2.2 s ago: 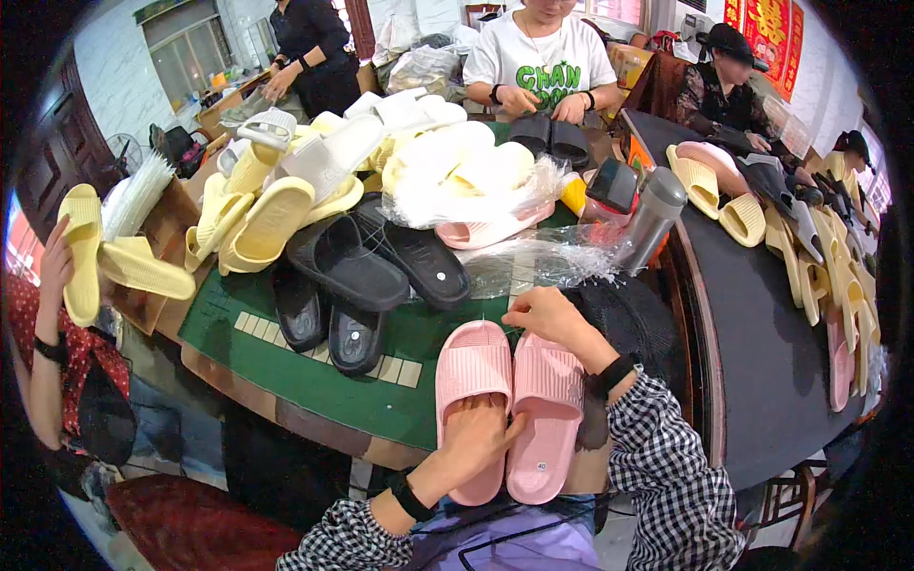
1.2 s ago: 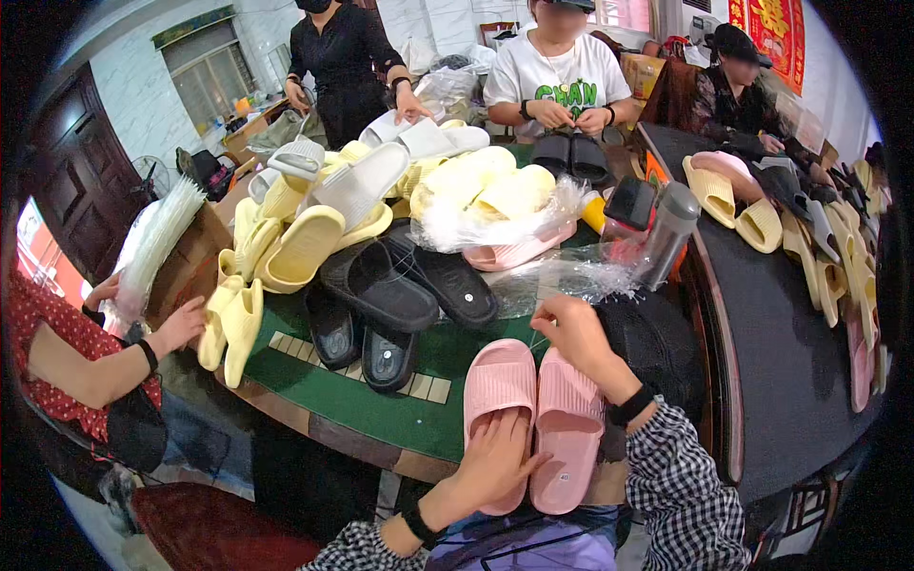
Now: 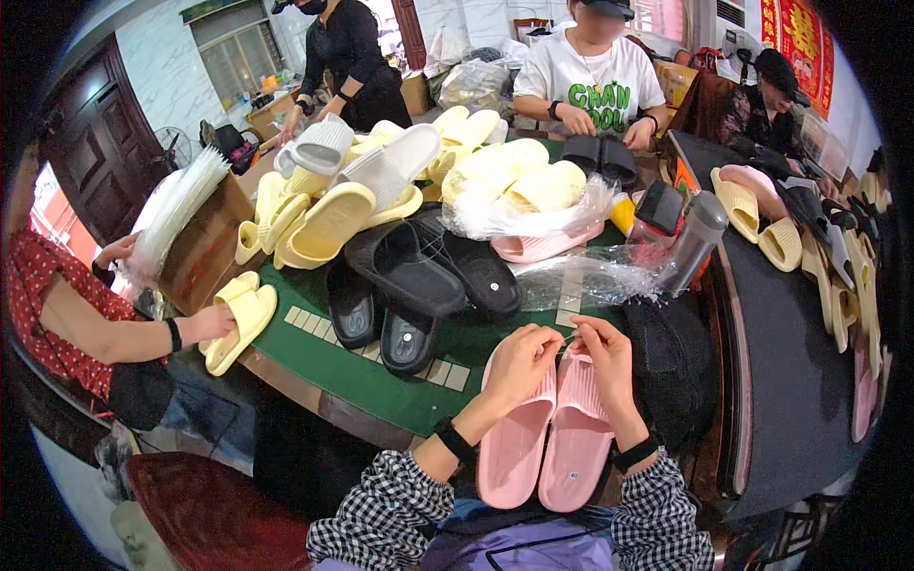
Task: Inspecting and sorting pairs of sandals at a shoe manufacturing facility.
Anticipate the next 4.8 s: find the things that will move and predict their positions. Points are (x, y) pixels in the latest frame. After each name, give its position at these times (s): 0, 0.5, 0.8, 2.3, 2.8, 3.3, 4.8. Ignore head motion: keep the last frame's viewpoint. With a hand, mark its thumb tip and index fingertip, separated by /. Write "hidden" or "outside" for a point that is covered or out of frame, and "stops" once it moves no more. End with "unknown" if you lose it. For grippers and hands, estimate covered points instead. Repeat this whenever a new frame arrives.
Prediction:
pink slide sandal (left foot): (514, 424) (513, 423) (512, 425) (512, 424) (513, 426) (512, 425) (527, 405)
left hand: (555, 345)/(556, 339) (550, 343)/(553, 336) (551, 346)/(552, 340) (551, 342)/(552, 341) (550, 343)/(552, 340) (552, 345)/(554, 342) (542, 464)/(550, 419)
right hand: (584, 327)/(573, 321) (580, 330)/(571, 323) (574, 335)/(568, 329) (569, 339)/(565, 333) (581, 334)/(577, 328) (577, 337)/(573, 330) unknown

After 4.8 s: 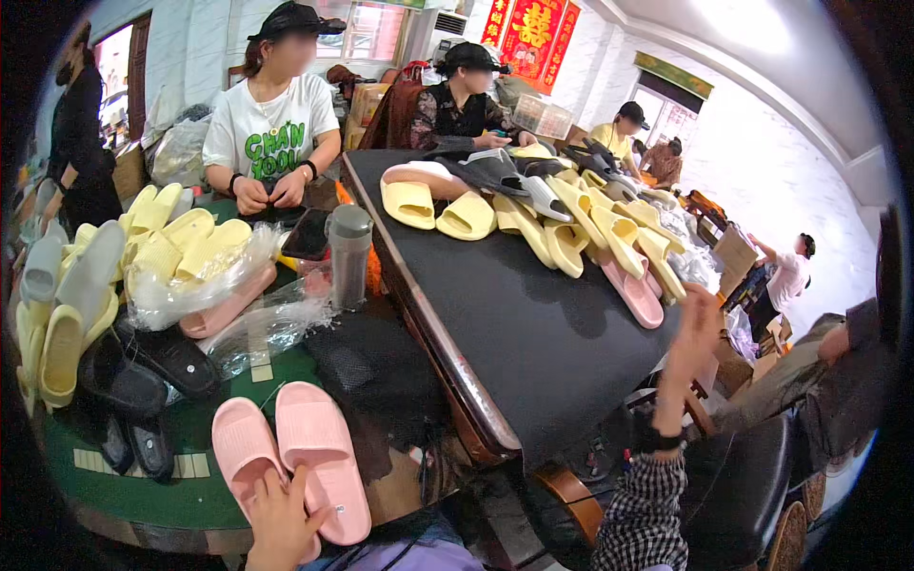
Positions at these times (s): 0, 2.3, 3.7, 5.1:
pink slide sandal (right foot): (321, 457) (75, 473) hidden hidden
yellow slide sandal (left foot): hidden hidden (258, 510) (266, 472)
yellow slide sandal (right foot): hidden hidden (282, 435) (328, 458)

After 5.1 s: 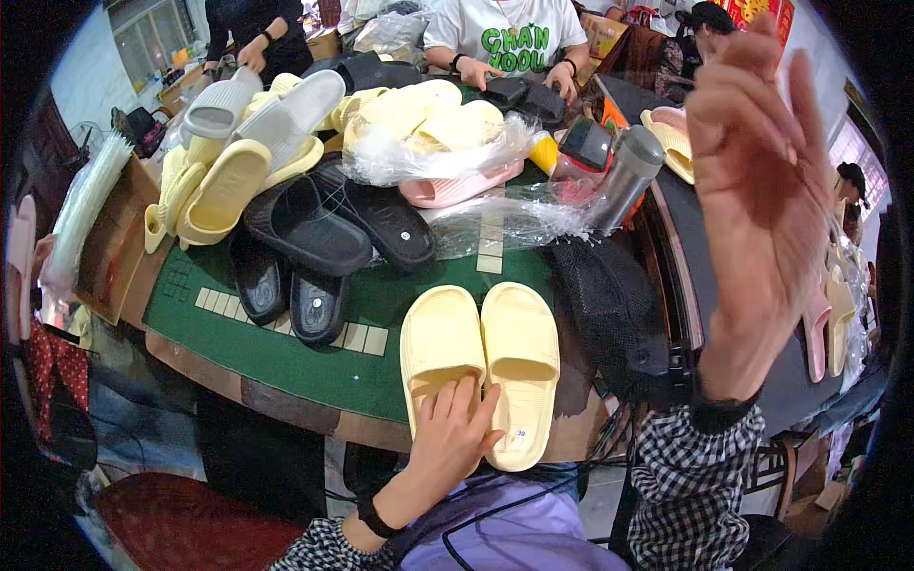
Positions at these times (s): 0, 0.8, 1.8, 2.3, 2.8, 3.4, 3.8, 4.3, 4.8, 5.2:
left hand: (497, 435)/(497, 385) (505, 444)/(501, 397) (443, 415)/(453, 403) (454, 493)/(464, 471) (496, 447)/(468, 378) (483, 402)/(463, 384) (494, 391)/(461, 375) stops
right hand: (801, 76)/(748, 35) (560, 223)/(568, 206) (681, 379)/(686, 364) (538, 434)/(534, 418) (482, 391)/(502, 366) (480, 402)/(499, 374) (519, 312)/(520, 302) (451, 279)/(451, 273) (430, 294)/(429, 291) (420, 302)/(417, 297)

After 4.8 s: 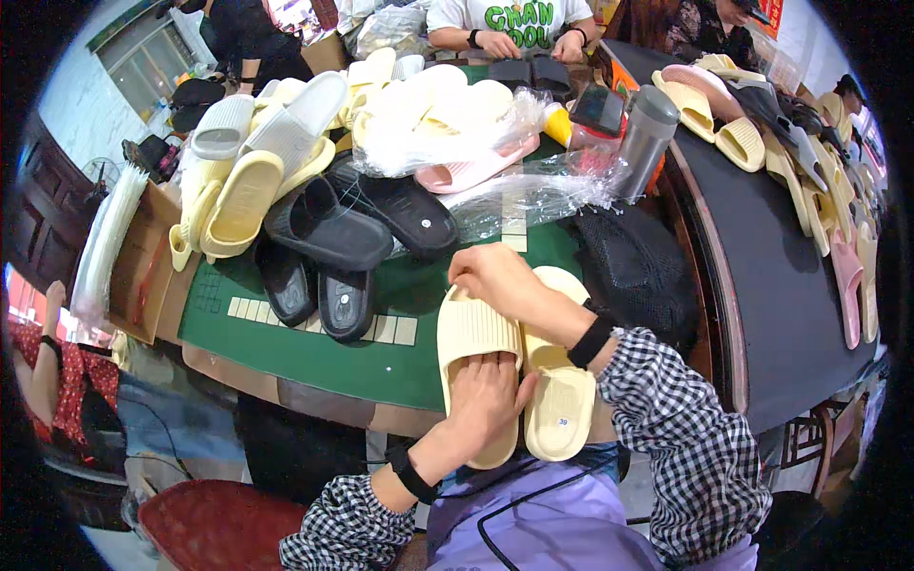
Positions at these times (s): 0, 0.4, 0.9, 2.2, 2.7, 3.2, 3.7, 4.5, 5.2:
thin clear plastic tie: (451, 285) (442, 293) (499, 266) (517, 279) (515, 284) (521, 278) (519, 278) (520, 276) hidden
left hand: (532, 374)/(504, 360) (533, 373)/(500, 358) (516, 394)/(497, 367) (508, 286)/(508, 280) (507, 288)/(507, 283) (502, 289)/(503, 282) (501, 290)/(504, 282) (497, 288)/(501, 280) (480, 276)/(478, 246)
right hand: (459, 279)/(458, 276) (449, 288)/(447, 284) (505, 253)/(500, 249) (526, 275)/(516, 266) (525, 276)/(520, 266) (535, 269)/(535, 263) (527, 279)/(523, 272) (533, 271)/(528, 265) (550, 256)/(543, 246)

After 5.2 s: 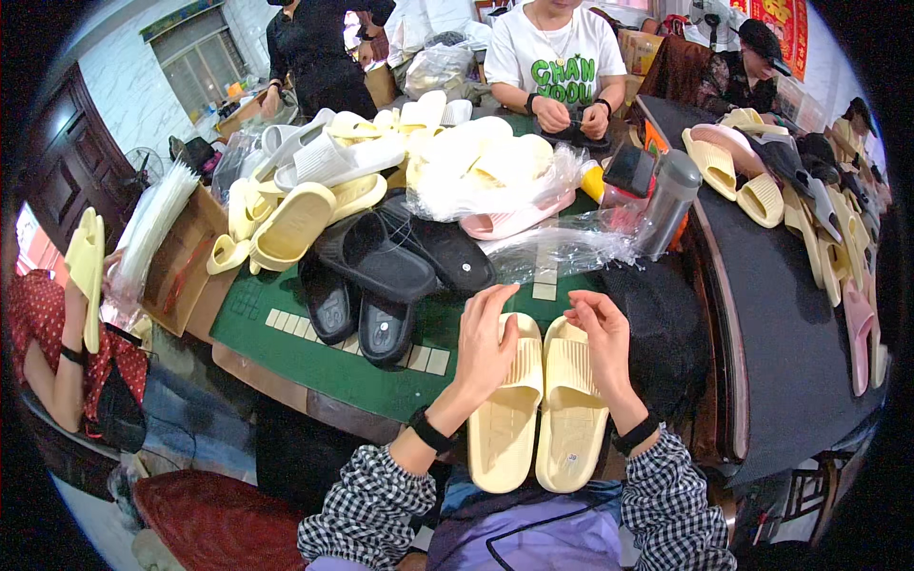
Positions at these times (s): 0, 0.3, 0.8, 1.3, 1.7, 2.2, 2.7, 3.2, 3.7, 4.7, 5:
yellow slide sandal (left foot): (506, 404) (511, 394) (510, 396) (508, 394) (489, 391) (198, 343) (232, 354) (241, 341) stops
yellow slide sandal (right foot): (574, 404) (582, 402) (581, 401) (578, 398) (566, 410) (253, 324) (271, 338) (276, 327) stops
left hand: (517, 318)/(517, 292) (543, 451)/(551, 427) (553, 465)/(553, 426) (566, 441)/(563, 392) (548, 448)/(536, 407) (248, 350)/(236, 339) (262, 336)/(249, 335) (343, 325)/(328, 297) (505, 417)/(511, 391) stops
right hand: (580, 306)/(575, 296) (592, 304)/(586, 295) (830, 318)/(826, 291) (836, 415)/(845, 395) (773, 392)/(772, 384) (770, 391)/(763, 393) (769, 392)/(763, 393) (773, 399)/(768, 399) unknown

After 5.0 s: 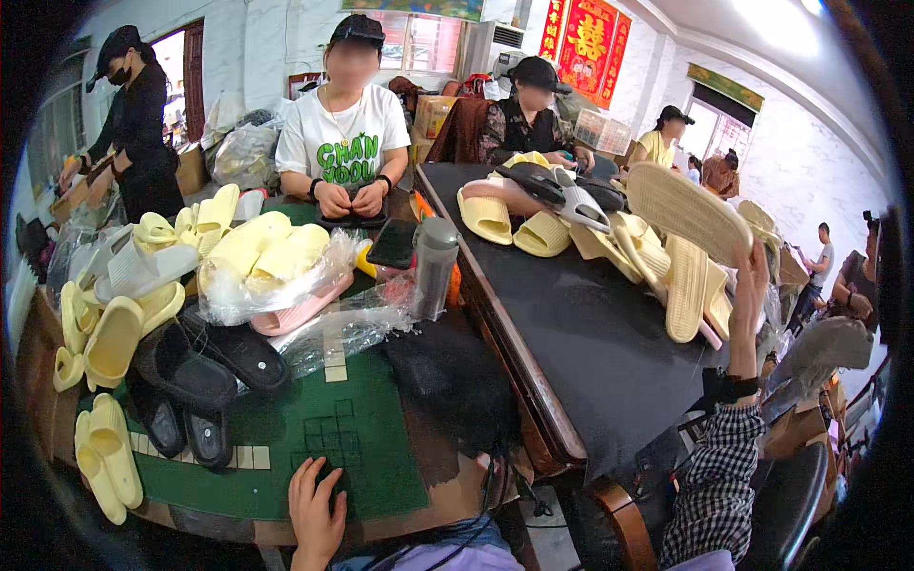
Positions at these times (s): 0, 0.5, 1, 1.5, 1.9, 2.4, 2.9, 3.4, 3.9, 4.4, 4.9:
yellow slide sandal (left foot): (685, 285) (599, 238) (534, 393) (440, 439) (328, 477) (319, 485) (322, 476) (330, 474) (335, 473) (329, 481) (332, 480)
yellow slide sandal (right foot): (688, 213) (713, 174) (585, 291) (357, 446) (393, 456) (398, 459) (382, 463) (383, 458) (391, 463) stops
left hand: (342, 496)/(337, 475) (345, 495)/(341, 474) (338, 486)/(329, 462) (291, 474)/(268, 446) (324, 482)/(281, 448) (297, 494)/(279, 448) (305, 483)/(285, 439) (324, 474)/(294, 437) (328, 482)/(303, 439) (312, 491)/(294, 450) (314, 490)/(295, 449)
right hand: (742, 244)/(745, 235) (756, 269)/(764, 247) (721, 340)/(720, 317) (431, 516)/(419, 493) (450, 453)/(436, 424) (433, 441)/(409, 399) (414, 456)/(402, 406) (418, 451)/(402, 405) (421, 376)/(411, 358) (489, 246)/(474, 222) (389, 330)/(392, 308)

